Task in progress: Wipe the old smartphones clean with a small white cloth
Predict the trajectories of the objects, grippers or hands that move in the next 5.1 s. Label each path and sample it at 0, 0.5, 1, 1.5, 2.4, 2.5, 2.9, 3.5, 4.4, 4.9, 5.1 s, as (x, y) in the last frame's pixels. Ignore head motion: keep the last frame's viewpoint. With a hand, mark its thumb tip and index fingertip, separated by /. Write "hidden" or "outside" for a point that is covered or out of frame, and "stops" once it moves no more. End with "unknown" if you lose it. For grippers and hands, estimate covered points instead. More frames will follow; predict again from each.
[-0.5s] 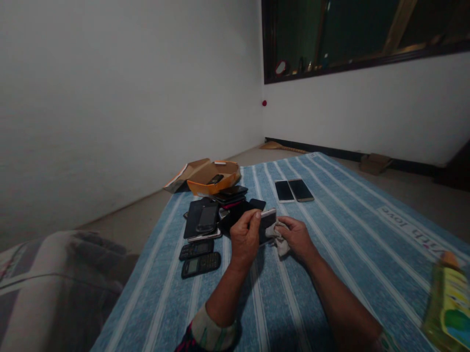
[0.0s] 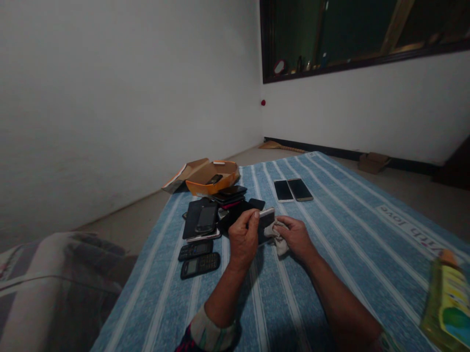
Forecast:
white smartphone with dark screen: (263, 225) (263, 225) (264, 225) (263, 225) (262, 229) (269, 230) (272, 236) (271, 243) stops
small white cloth: (278, 238) (277, 235) (275, 233) (274, 235) (282, 241) (285, 238) (282, 240) (276, 242) (256, 238) (256, 235) (254, 233)
left hand: (257, 213)/(263, 214) (257, 212)/(262, 214) (258, 213)/(263, 215) (258, 212)/(262, 215) (252, 217)/(254, 216) (258, 220)/(257, 219) (253, 230)/(255, 229) (252, 238)/(255, 233) stops
right hand: (273, 226)/(269, 221) (276, 226)/(269, 226) (277, 224)/(271, 225) (273, 223)/(266, 222) (276, 226)/(270, 228) (281, 226)/(277, 230) (278, 228)/(275, 232) (273, 232)/(269, 233) (259, 239)/(250, 237) (257, 245)/(246, 235) (257, 246)/(246, 235)

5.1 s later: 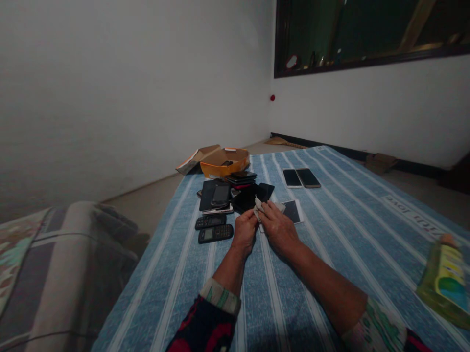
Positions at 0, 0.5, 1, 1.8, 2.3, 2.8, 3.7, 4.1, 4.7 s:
left hand: (264, 212)/(265, 209) (264, 213)/(264, 209) (263, 213)/(264, 210) (262, 215)/(268, 215) (260, 220)/(264, 223) (267, 232)/(263, 208) stops
right hand: (265, 221)/(255, 210) (265, 221)/(254, 210) (265, 220)/(255, 210) (268, 219)/(260, 210) (269, 221)/(264, 219) (268, 224)/(264, 222) stops

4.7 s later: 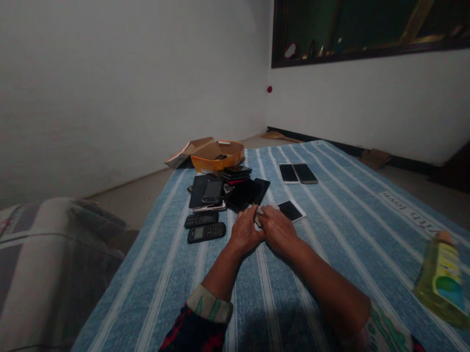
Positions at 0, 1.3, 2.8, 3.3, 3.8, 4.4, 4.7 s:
small white cloth: (260, 213) (260, 212) (260, 214) (271, 213) (266, 217) (266, 221) (269, 222)
left hand: (264, 230)/(259, 206) (263, 230)/(259, 207) (265, 232)/(262, 209) (267, 235)/(261, 209) (268, 235)/(262, 208) (268, 235)/(267, 211) (269, 235)/(267, 213)
right hand: (260, 222)/(256, 220) (258, 223)/(255, 218) (264, 219)/(259, 221) (280, 208)/(267, 204) (272, 213)/(265, 215) (274, 217)/(265, 217) (274, 228)/(264, 221)

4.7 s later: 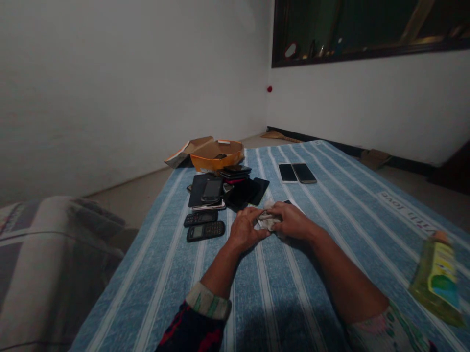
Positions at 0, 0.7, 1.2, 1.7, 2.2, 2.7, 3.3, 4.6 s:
small white cloth: (268, 221) (260, 217) (260, 213) (266, 204) (265, 203) (269, 200) (265, 202) (288, 197)
left hand: (267, 234)/(266, 212) (265, 230)/(262, 215) (263, 231)/(261, 209) (262, 231)/(260, 208) stops
right hand: (272, 227)/(262, 220) (264, 222)/(261, 225) (261, 220)/(258, 219) (262, 219)/(261, 218) (262, 217)/(261, 217) (268, 214)/(266, 216) (262, 216)/(260, 217) (281, 208)/(279, 209)

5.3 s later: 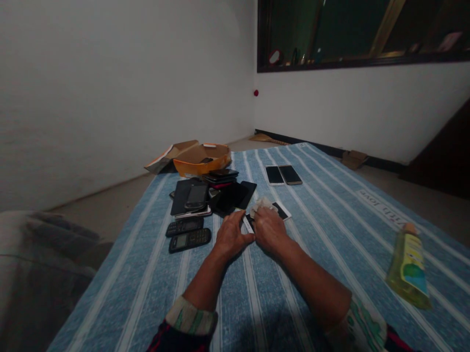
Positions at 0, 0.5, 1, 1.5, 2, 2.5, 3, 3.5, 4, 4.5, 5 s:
small white cloth: (262, 206) (256, 205) (262, 205) (255, 205) (256, 205) (253, 202) (267, 199) (252, 202) (273, 195) (276, 197) (279, 202)
right hand: (256, 220)/(257, 219) (253, 220)/(253, 222) (257, 217)/(256, 220) (253, 220)/(252, 222) (254, 219)/(252, 221) (249, 217)/(248, 216) (264, 205)/(263, 206) (253, 212)/(251, 214) (272, 200)/(270, 202) (277, 199)/(272, 196) (281, 202)/(277, 204)

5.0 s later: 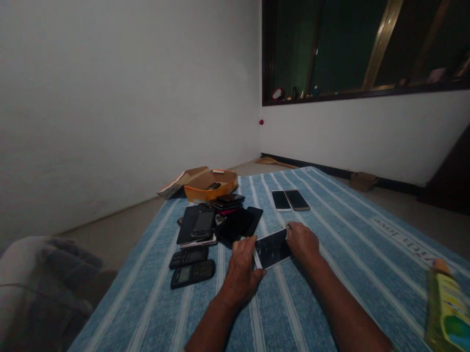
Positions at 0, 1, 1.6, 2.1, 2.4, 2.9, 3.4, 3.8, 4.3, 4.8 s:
small white cloth: (289, 229) (265, 228) (266, 232) (266, 232) (270, 230) (275, 229) (264, 232) (276, 229) (284, 229) (271, 233)
right hand: (291, 229)/(287, 231) (266, 240)/(259, 241) (266, 240)/(259, 243) (263, 241)/(258, 244) (260, 241)/(255, 247) (279, 232)/(271, 234) (268, 239)/(261, 241) (284, 235)/(273, 232) (289, 238)/(280, 232) (277, 244)/(269, 243)

